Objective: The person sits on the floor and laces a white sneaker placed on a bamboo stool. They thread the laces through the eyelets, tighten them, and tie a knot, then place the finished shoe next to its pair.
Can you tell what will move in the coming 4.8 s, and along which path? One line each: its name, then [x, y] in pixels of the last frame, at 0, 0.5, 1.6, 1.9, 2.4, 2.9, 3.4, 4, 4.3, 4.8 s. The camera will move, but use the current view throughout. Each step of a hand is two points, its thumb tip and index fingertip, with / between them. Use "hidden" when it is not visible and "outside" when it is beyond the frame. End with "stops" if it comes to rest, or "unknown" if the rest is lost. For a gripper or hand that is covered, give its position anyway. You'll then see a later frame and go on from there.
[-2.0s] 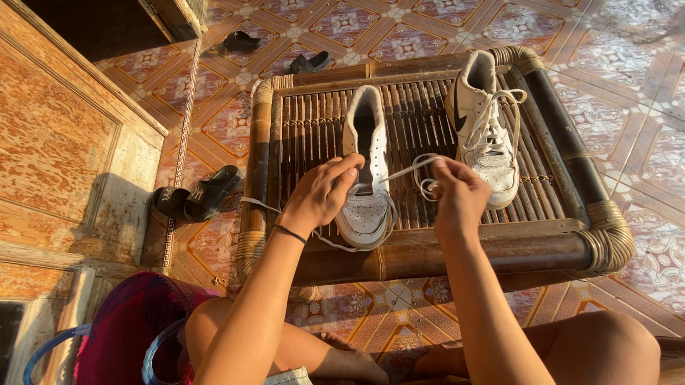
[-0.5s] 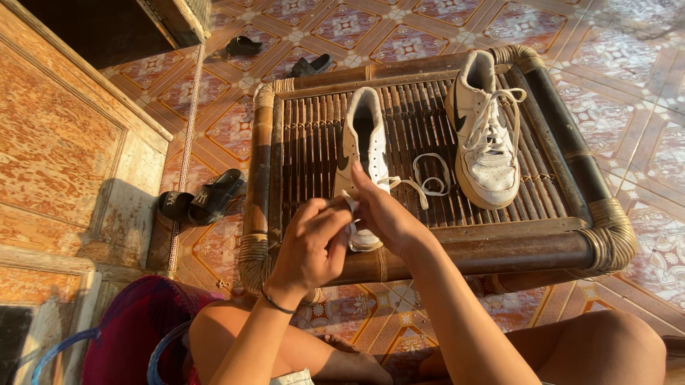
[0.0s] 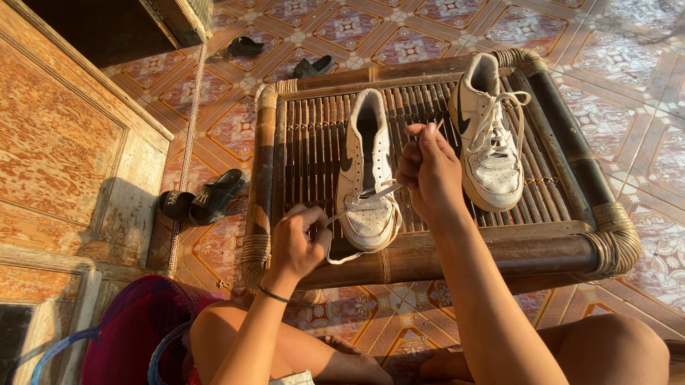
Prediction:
white shoelace: [369, 200] [382, 198] [422, 188] [422, 186] [361, 188] [365, 190] [341, 187] [371, 191] [371, 190] [348, 194]
left hand: [326, 233]/[322, 234] [360, 184]/[348, 189] [346, 183]/[344, 191] [344, 183]/[339, 199] [300, 180]/[303, 180] [324, 199]/[317, 205] [280, 177]/[287, 193] [344, 192]/[339, 173] [340, 195]/[340, 186] [317, 184]/[321, 198]
right hand: [434, 126]/[410, 132] [391, 165]/[390, 155] [368, 186]/[360, 179] [360, 187]/[358, 184] [382, 195]/[397, 168] [339, 241]/[366, 228] [331, 255]/[357, 240] [346, 240]/[359, 227] [337, 243]/[346, 223] [374, 213]/[387, 192]

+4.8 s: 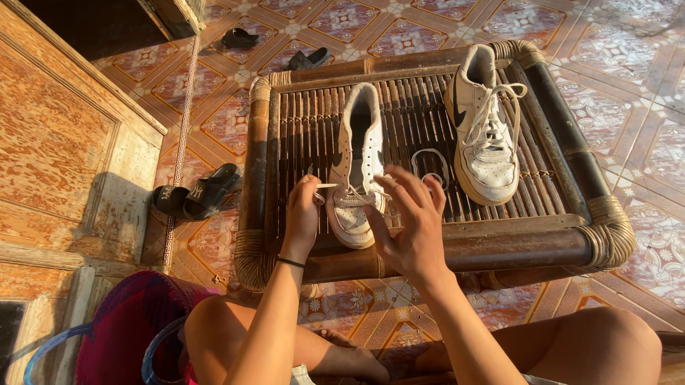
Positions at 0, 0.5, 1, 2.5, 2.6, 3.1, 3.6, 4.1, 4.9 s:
white sneaker with black swoosh: [359, 167] [359, 168] [356, 169] [347, 165] [347, 164] [345, 161] [345, 161] [343, 161] [346, 165]
white shoelace: [345, 189] [359, 192] [331, 183] [364, 176] [365, 178] [400, 196] [404, 200] [401, 196] [356, 182]
left hand: [314, 180]/[318, 194] [337, 191]/[320, 175] [272, 172]/[274, 175] [345, 178]/[337, 180] [343, 181]/[335, 177] [330, 178]/[330, 176] [328, 183]/[333, 186] [332, 183]/[332, 174] [319, 179]/[324, 170]
right hand: [370, 208]/[384, 187] [341, 231]/[396, 195] [340, 233]/[386, 195] [376, 165]/[373, 165] [368, 169]/[364, 169] [343, 181]/[339, 175] [347, 178]/[340, 177] [341, 179]/[353, 149] [342, 205]/[381, 172]

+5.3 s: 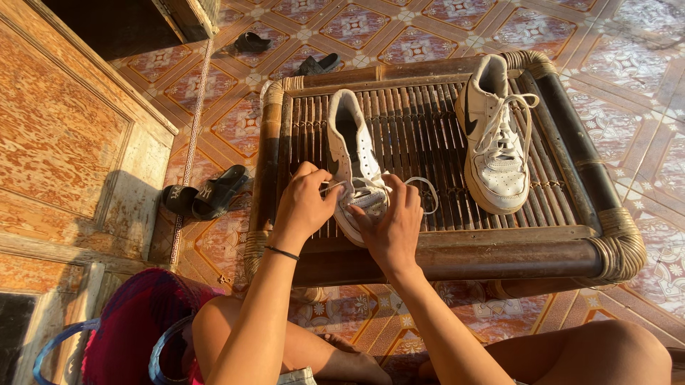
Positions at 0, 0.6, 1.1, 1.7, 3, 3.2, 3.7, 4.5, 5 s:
white shoelace: [362, 187] [337, 183] [303, 175] [339, 181] [331, 189] [325, 197] [325, 191] [320, 191] [305, 189]
left hand: [337, 188]/[329, 182] [327, 171]/[302, 153] [240, 158]/[251, 158] [314, 168]/[315, 180] [293, 170]/[296, 160] [294, 170]/[296, 157] [306, 179]/[298, 161] [302, 195]/[304, 199] [356, 168]/[354, 169]
right hand: [351, 207]/[388, 176] [350, 207]/[397, 181] [350, 206]/[399, 182] [351, 208]/[399, 184] [375, 200]/[374, 205] [363, 218]/[361, 216] [366, 214]/[370, 190] [357, 168]/[376, 169] [368, 170]/[371, 178]

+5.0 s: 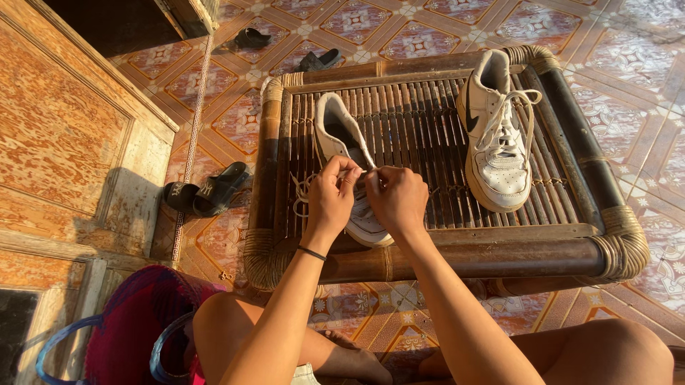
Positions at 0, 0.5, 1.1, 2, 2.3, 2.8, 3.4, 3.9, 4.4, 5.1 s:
white shoelace: [307, 190] [309, 192] [305, 191] [393, 167] [351, 185] [355, 179] [359, 178] [381, 168] [382, 168] [382, 179]
left hand: [358, 168]/[356, 169] [367, 169]/[361, 163] [365, 166]/[358, 157] [331, 155]/[333, 159] [325, 149]/[328, 161] [324, 151]/[329, 162] [324, 154]/[329, 163] [330, 153]/[330, 165] [350, 163]/[350, 166] [351, 166]/[355, 166]
right hand: [371, 171]/[374, 179] [384, 168]/[380, 181] [377, 174]/[378, 167] [507, 114]/[500, 123] [371, 169]/[380, 168] [378, 173]/[378, 165] [378, 178]/[378, 169] [411, 159]/[416, 163] [409, 163]/[413, 166] [368, 194]/[401, 161]

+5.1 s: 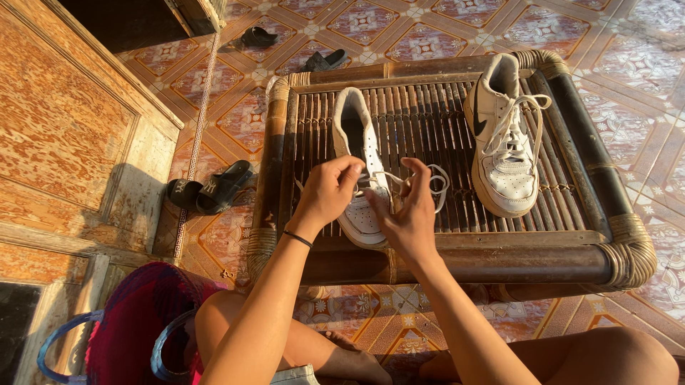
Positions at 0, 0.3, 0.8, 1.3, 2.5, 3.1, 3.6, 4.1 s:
white shoelace: [387, 179] [383, 178] [388, 183] [387, 180] [388, 188] [380, 180] [344, 182] [360, 180]
left hand: [356, 165]/[361, 166] [343, 155]/[349, 155] [363, 174]/[362, 178] [359, 172]/[358, 175] [367, 177]/[365, 178] [368, 180]/[367, 172] [322, 167]/[318, 155] [353, 161]/[353, 168]
right hand: [373, 194]/[408, 162] [368, 199]/[405, 168] [365, 205]/[412, 170] [367, 202]/[421, 169] stops

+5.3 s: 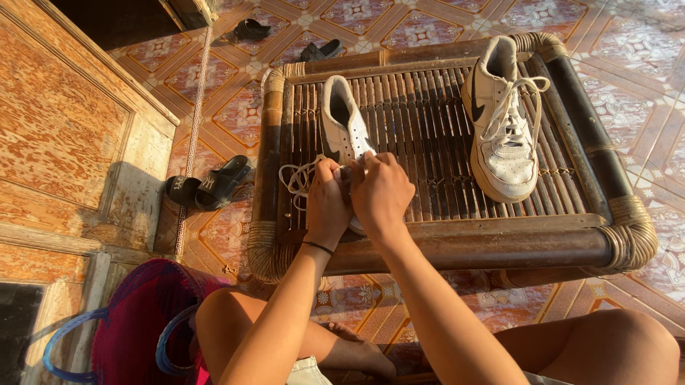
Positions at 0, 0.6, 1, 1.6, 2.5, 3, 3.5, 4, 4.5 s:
white shoelace: [303, 178] [303, 181] [301, 181] [319, 151] [297, 176] [296, 165] [309, 167] [310, 181] [312, 217]
left hand: [345, 174]/[334, 168] [349, 173]/[341, 169] [343, 178]/[341, 172] [311, 153]/[312, 153] [292, 213]/[288, 193] [279, 167]/[278, 163] [301, 168]/[306, 154] [297, 168]/[300, 164] [247, 158]/[268, 179]
right hand: [357, 164]/[367, 159] [371, 159]/[376, 169] [366, 167]/[372, 164] [371, 163]/[372, 164] [364, 169]/[366, 157] [377, 171]/[375, 160] [315, 207]/[319, 185] [302, 218]/[307, 219] [345, 200]/[337, 188]

